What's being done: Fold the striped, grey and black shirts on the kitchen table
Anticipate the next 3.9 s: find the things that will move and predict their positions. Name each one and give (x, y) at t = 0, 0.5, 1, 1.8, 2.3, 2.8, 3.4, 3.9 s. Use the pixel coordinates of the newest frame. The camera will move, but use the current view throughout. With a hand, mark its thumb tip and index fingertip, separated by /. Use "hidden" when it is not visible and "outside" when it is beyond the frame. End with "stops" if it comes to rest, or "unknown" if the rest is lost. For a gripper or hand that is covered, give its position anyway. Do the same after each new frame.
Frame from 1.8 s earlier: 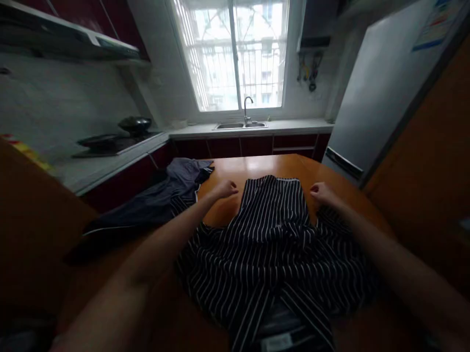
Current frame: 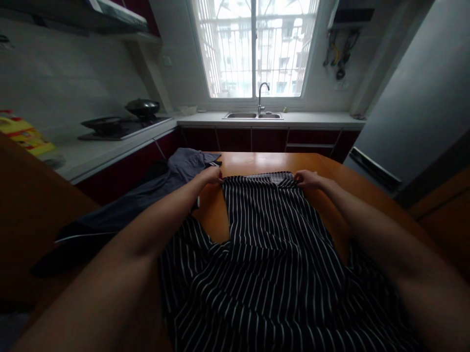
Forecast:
black shirt with white stripes: (272, 264) (274, 256) (273, 254) (272, 254) (278, 251) stops
left hand: (223, 183)/(220, 182) (225, 158)/(224, 158) (236, 174)/(241, 170) (233, 179)/(232, 175) (228, 156)/(232, 152) (246, 183)/(246, 176) (236, 176)/(235, 173) (246, 170)/(248, 167)
right hand: (295, 187)/(293, 183) (314, 171)/(310, 171) (289, 195)/(278, 187) (298, 186)/(299, 188) (323, 145)/(320, 146) (319, 181)/(312, 176) (327, 157)/(328, 162) unknown

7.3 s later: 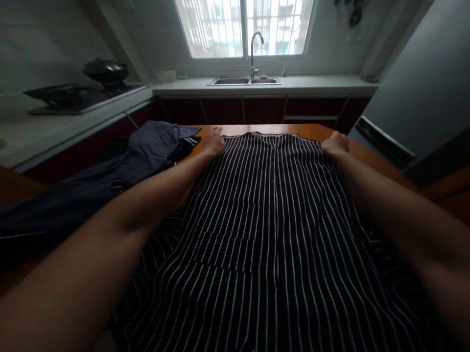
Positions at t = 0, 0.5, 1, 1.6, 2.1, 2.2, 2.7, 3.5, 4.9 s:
black shirt with white stripes: (267, 231) (267, 231) (269, 231) (266, 224) (268, 234) (269, 237) (266, 242) (268, 240) (249, 248)
left hand: (227, 138)/(225, 130) (244, 146)/(240, 141) (258, 146)/(254, 140) (204, 192)/(208, 181) (133, 219)/(126, 209) (136, 212)/(128, 204) (122, 207)/(130, 203) (163, 212)/(153, 200) (98, 232)/(103, 215)
right hand: (324, 140)/(329, 135) (292, 150)/(296, 145) (282, 149)/(284, 143) (276, 195)/(274, 179) (239, 320)/(234, 273) (231, 337)/(226, 288) (250, 308)/(243, 282) (253, 307)/(245, 290) (242, 341)/(228, 310)

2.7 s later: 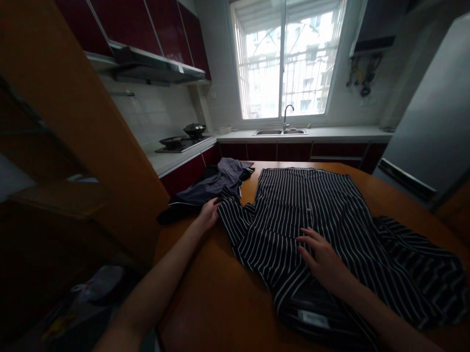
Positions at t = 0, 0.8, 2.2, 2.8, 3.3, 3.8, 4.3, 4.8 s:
black shirt with white stripes: (305, 223) (307, 224) (297, 221) (301, 224) (298, 230) (296, 225) (299, 228) (300, 229)
left hand: (223, 198)/(225, 197) (239, 205)/(233, 199) (221, 205)/(223, 197) (255, 304)/(282, 279) (247, 306)/(283, 308) (251, 301)/(293, 305) (257, 322)/(303, 332) (257, 324)/(301, 339)
right hand: (300, 248)/(293, 241) (301, 248)/(295, 244) (295, 266)/(286, 252) (342, 334)/(318, 300) outside/(317, 348) (398, 246)/(399, 236) outside/(469, 253) (409, 233)/(407, 228)

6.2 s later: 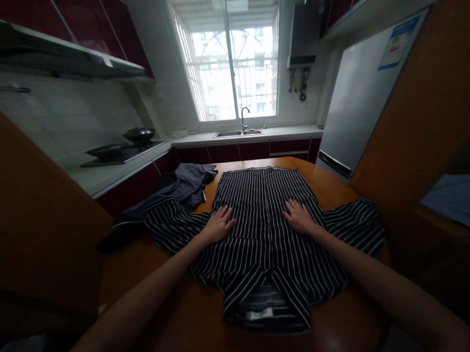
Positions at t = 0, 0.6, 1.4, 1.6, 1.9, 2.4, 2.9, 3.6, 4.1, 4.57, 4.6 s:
left hand: (235, 220)/(233, 209) (219, 226)/(220, 216) (210, 307)/(224, 282) (227, 309)/(243, 290) (227, 312)/(245, 294) (239, 250)/(248, 240) (230, 225)/(225, 213) (198, 222)/(197, 225) (228, 230)/(230, 214) (212, 220)/(212, 211) (211, 219)/(211, 212)
right hand: (284, 212)/(287, 203) (297, 211)/(298, 203) (308, 347)/(280, 284) (311, 322)/(286, 286) (317, 310)/(292, 297) (293, 276)/(279, 262) (246, 226)/(240, 214) (224, 217)/(220, 206) (224, 201)/(217, 197) (226, 184)/(227, 178) (226, 185)/(227, 179)

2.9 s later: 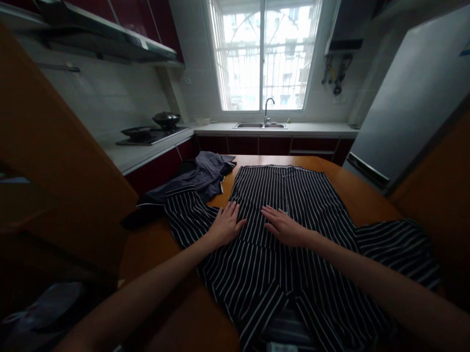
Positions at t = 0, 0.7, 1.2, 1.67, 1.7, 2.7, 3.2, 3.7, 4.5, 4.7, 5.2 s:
black shirt with white stripes: (285, 225) (276, 216) (275, 217) (277, 223) (277, 223) (274, 221) (272, 218) (276, 220) (278, 221) (279, 223) (275, 219)
left hand: (245, 222)/(241, 208) (214, 213)/(212, 216) (243, 227)/(247, 211) (228, 213)/(228, 204) (226, 212)/(227, 205) (219, 217)/(215, 223) (218, 217)/(216, 224) (218, 217)/(216, 224) (243, 229)/(248, 213) (241, 228)/(245, 209) (241, 229)/(238, 211)
right hand: (264, 227)/(258, 213) (240, 213)/(237, 200) (241, 196)/(234, 190) (244, 178)/(246, 171) (244, 178)/(245, 172) (238, 177)/(242, 170) (234, 197)/(232, 187) (239, 174)/(241, 170) (253, 189)/(250, 182) (258, 174)/(259, 169) (238, 211)/(235, 198)

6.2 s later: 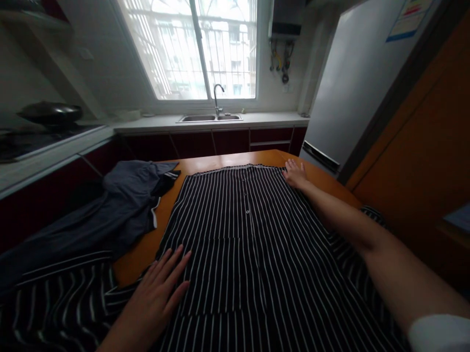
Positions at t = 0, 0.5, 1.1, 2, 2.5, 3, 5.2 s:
left hand: (185, 282)/(191, 254) (184, 276)/(183, 249) (164, 263)/(162, 260) (196, 277)/(196, 249) (191, 277)/(195, 253) (199, 212)/(188, 205) unknown
right hand: (281, 172)/(283, 165) (271, 230)/(265, 215) (270, 270)/(264, 245) (267, 272)/(261, 248) (267, 272)/(261, 248) (266, 273)/(261, 250) (268, 277)/(259, 253)

